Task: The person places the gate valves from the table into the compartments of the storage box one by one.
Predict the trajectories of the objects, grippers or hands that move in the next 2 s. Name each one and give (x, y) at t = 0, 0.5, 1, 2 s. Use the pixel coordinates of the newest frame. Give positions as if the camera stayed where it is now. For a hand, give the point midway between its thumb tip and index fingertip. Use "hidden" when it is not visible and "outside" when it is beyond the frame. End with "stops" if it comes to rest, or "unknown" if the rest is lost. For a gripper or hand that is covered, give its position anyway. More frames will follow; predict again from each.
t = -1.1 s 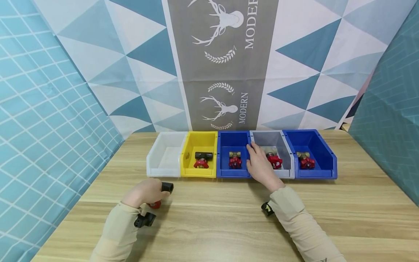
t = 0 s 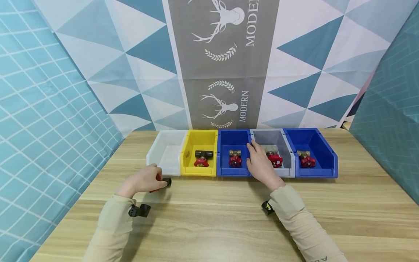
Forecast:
black gate valve with red handwheel: (160, 184) (162, 174) (164, 163) (173, 152)
left hand: (157, 185) (155, 178) (157, 167) (168, 159)

